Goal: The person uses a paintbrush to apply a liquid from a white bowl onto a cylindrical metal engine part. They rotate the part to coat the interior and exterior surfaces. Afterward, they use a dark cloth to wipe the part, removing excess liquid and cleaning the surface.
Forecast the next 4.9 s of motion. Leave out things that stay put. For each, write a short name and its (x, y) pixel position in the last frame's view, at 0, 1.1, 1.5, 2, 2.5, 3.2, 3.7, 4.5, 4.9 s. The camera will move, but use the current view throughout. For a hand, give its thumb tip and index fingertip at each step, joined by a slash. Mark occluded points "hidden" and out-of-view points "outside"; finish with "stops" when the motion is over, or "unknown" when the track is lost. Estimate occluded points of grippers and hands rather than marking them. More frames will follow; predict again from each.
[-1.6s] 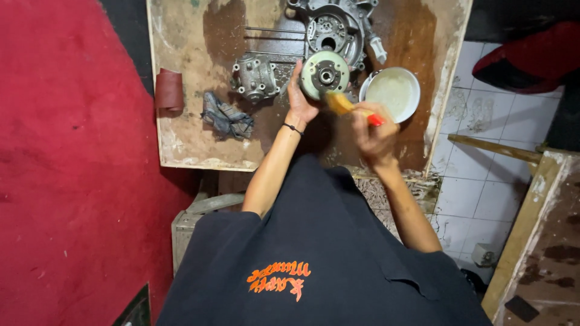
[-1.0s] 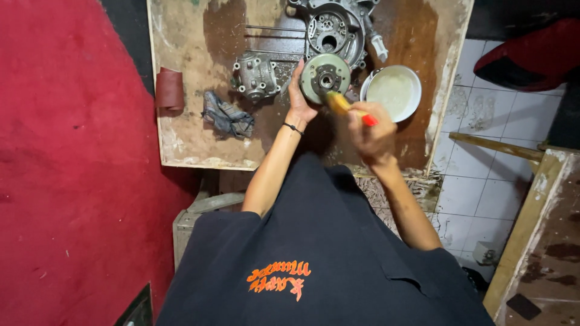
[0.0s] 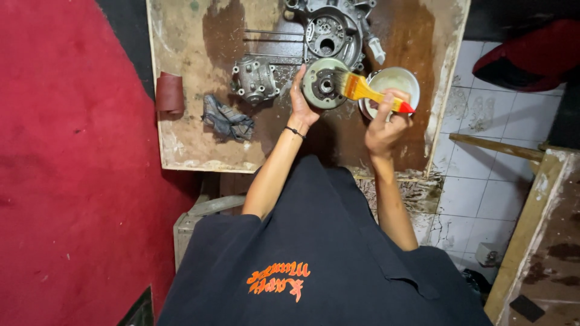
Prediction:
round metal flywheel rotor: (326, 83) (329, 80) (329, 80) (330, 81) (301, 107) (316, 119) (313, 116) stops
yellow paintbrush with red tip: (370, 92) (381, 88) (359, 87) (339, 106) (418, 102) (400, 101) (395, 111) (391, 108) (391, 108)
dark grey cloth: (227, 120) (227, 120) (227, 120) (227, 120) (227, 120) (227, 120) (227, 120) (269, 132) (306, 103)
left hand: (301, 67)/(324, 64) (312, 69)/(324, 62) (315, 71)/(323, 65) (309, 69)/(316, 61) (303, 101)/(303, 99) (323, 120)/(317, 115) (319, 117)/(304, 100) (272, 125)/(272, 124) (292, 113)/(289, 109)
right hand: (392, 97)/(388, 94) (406, 95)/(398, 91) (376, 92)/(375, 88) (352, 110)/(352, 108) (432, 96)/(430, 97) (412, 101)/(410, 101) (407, 117)/(405, 116) (311, 131)/(320, 110) (317, 114)/(320, 92)

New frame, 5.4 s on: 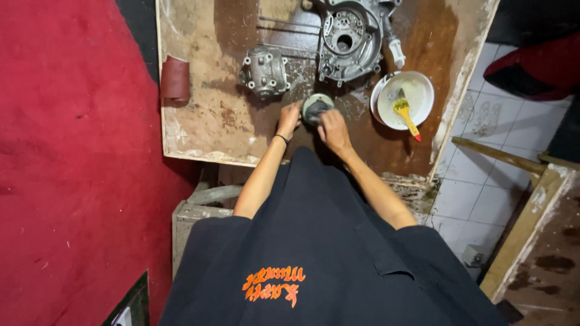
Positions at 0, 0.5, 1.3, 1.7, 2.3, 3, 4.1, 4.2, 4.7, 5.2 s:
round metal flywheel rotor: (318, 110) (317, 111) (339, 86) (345, 87) (350, 80) (344, 77) (343, 86) (345, 85) (346, 72) (345, 75)
dark grey cloth: (316, 111) (321, 100) (352, 87) (357, 72) (371, 69) (365, 75) (353, 94) (358, 93) (367, 83) (391, 61)
left hand: (301, 101)/(306, 106) (301, 106)/(307, 108) (336, 88)/(334, 72) (335, 71)/(350, 64) (337, 59)/(354, 48) (324, 51)/(347, 44) (328, 59)/(360, 52) (335, 58)/(365, 54) (341, 72)/(351, 31) (328, 57)/(353, 34)
right hand: (322, 130)/(316, 116) (308, 131)/(318, 92) (340, 103)/(350, 88) (362, 71)/(359, 63) (370, 75)/(367, 55) (363, 75)/(358, 56) (371, 107)/(364, 89) (372, 104)/(365, 92) (358, 83)/(366, 83) (388, 61)/(394, 51)

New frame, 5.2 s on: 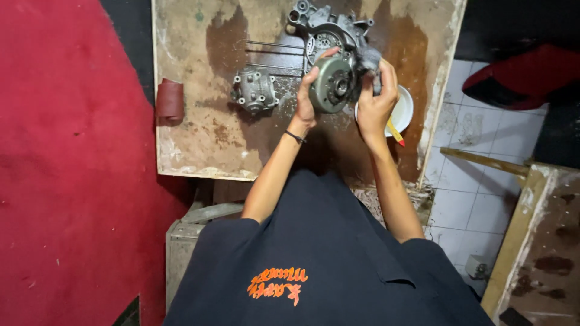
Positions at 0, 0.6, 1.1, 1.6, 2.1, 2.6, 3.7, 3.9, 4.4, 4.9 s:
round metal flywheel rotor: (332, 85) (331, 88) (331, 98) (333, 92) (334, 101) (335, 104) (335, 95) (337, 87) (343, 98) (327, 89)
dark grey cloth: (370, 66) (313, 93) (331, 89) (329, 97) (338, 73) (339, 81) (357, 76) (364, 87) (360, 71) (332, 85)
left hand: (314, 69)/(336, 49) (316, 69)/(343, 64) (318, 69)/(340, 68) (316, 64)/(349, 67) (321, 70)/(339, 68) (323, 73)/(345, 77) (342, 79)/(340, 79) (323, 66)/(332, 67) (347, 80)/(329, 87) (307, 78)/(323, 64)
right hand: (369, 70)/(373, 61) (327, 98)/(321, 90) (343, 85)/(337, 77) (334, 110)/(325, 108) (345, 80)/(338, 76) (357, 90)/(343, 80) (351, 78)/(346, 72) (354, 88)/(357, 76) (357, 71)/(357, 59) (331, 102)/(327, 83)

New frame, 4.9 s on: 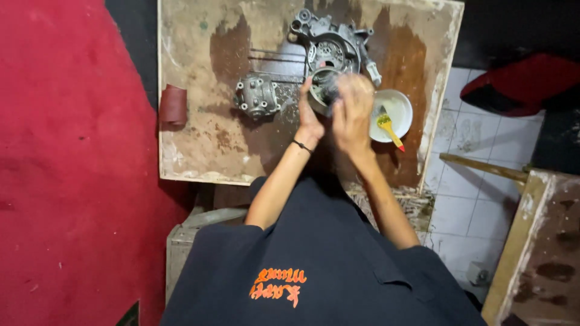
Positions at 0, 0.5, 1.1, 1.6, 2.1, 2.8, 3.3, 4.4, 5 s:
round metal flywheel rotor: (329, 91) (325, 90) (331, 88) (332, 85) (332, 91) (332, 96) (326, 97) (308, 99) (305, 106)
dark grey cloth: (334, 87) (336, 101) (336, 97) (334, 105) (355, 66) (357, 93) (364, 111) (329, 132) (335, 134)
left hand: (309, 79)/(326, 66) (304, 64)/(337, 60) (326, 77)/(339, 52) (324, 87)/(339, 58) (312, 75)/(333, 70) (326, 86)/(341, 63) (312, 83)/(334, 69) (293, 86)/(310, 75) (294, 93)/(309, 85)
right hand: (333, 104)/(330, 85) (324, 118)/(318, 104) (344, 116)/(336, 98) (344, 87)/(338, 87) (367, 86)/(361, 66) (350, 90)/(356, 80) (356, 100)/(358, 100) (336, 145)/(330, 128) (342, 121)/(338, 127)

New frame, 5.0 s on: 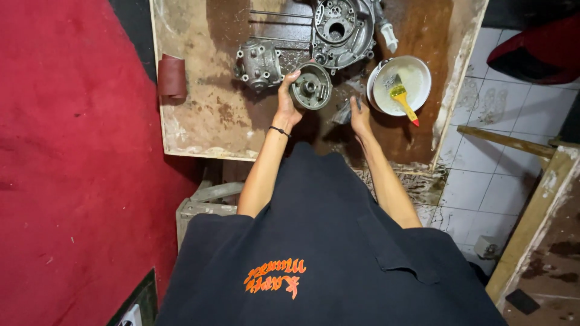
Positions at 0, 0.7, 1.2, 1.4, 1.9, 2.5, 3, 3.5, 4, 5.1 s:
round metal flywheel rotor: (310, 86) (308, 84) (315, 87) (320, 88) (320, 89) (310, 85) (312, 84) (324, 79) (328, 74) (328, 67)
dark grey cloth: (344, 112) (359, 100) (341, 100) (337, 96) (341, 96) (349, 118) (373, 105) (343, 70) (336, 73) (338, 75)
small dark metal sleeve: hidden hidden hidden hidden (330, 99) (332, 107) (334, 114) stops
left hand: (296, 72)/(313, 62) (293, 71)/(311, 58) (309, 80)/(320, 57) (319, 83)/(328, 59) (312, 77)/(327, 60) (292, 71)/(319, 57) (287, 62)/(319, 53) (315, 66)/(327, 55) (323, 62)/(332, 39) (313, 48)/(337, 33)
right hand: (352, 98)/(348, 104) (371, 95)/(376, 91) (325, 104)/(331, 85) (326, 102)/(333, 86) (329, 102)/(338, 86) (340, 119)/(349, 110) (383, 98)/(383, 85) (334, 94)/(329, 79) (340, 68)/(336, 60) (337, 87)/(336, 79)

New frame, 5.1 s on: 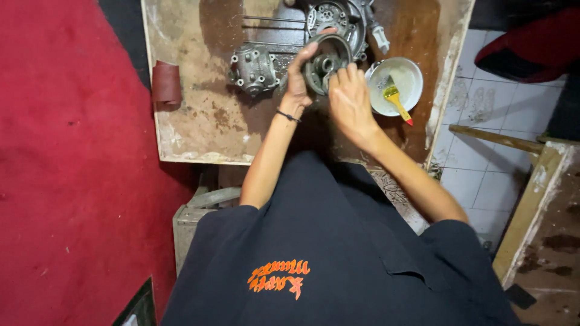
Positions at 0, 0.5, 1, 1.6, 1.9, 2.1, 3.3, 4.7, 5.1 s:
round metal flywheel rotor: (327, 64) (321, 60) (321, 60) (324, 66) (320, 63) (319, 64) (326, 64) (314, 61) (324, 57)
dark grey cloth: (337, 72) (333, 65) (338, 58) (329, 71) (342, 82) (386, 52) (333, 97) (361, 70) (303, 56)
left hand: (312, 46)/(336, 31) (304, 46)/(317, 26) (303, 45)/(325, 29) (315, 40)/(334, 38) (297, 38)/(326, 34) (290, 35)/(334, 27) (318, 59)/(338, 35) (283, 36)/(325, 28) (288, 38)/(319, 32)
right hand: (336, 84)/(335, 77) (356, 58)/(350, 50) (341, 81)/(331, 60) (340, 67)/(337, 52) (358, 82)/(347, 66) (384, 65)/(390, 42) (336, 88)/(327, 68) (373, 63)/(374, 41) (315, 81)/(308, 56)

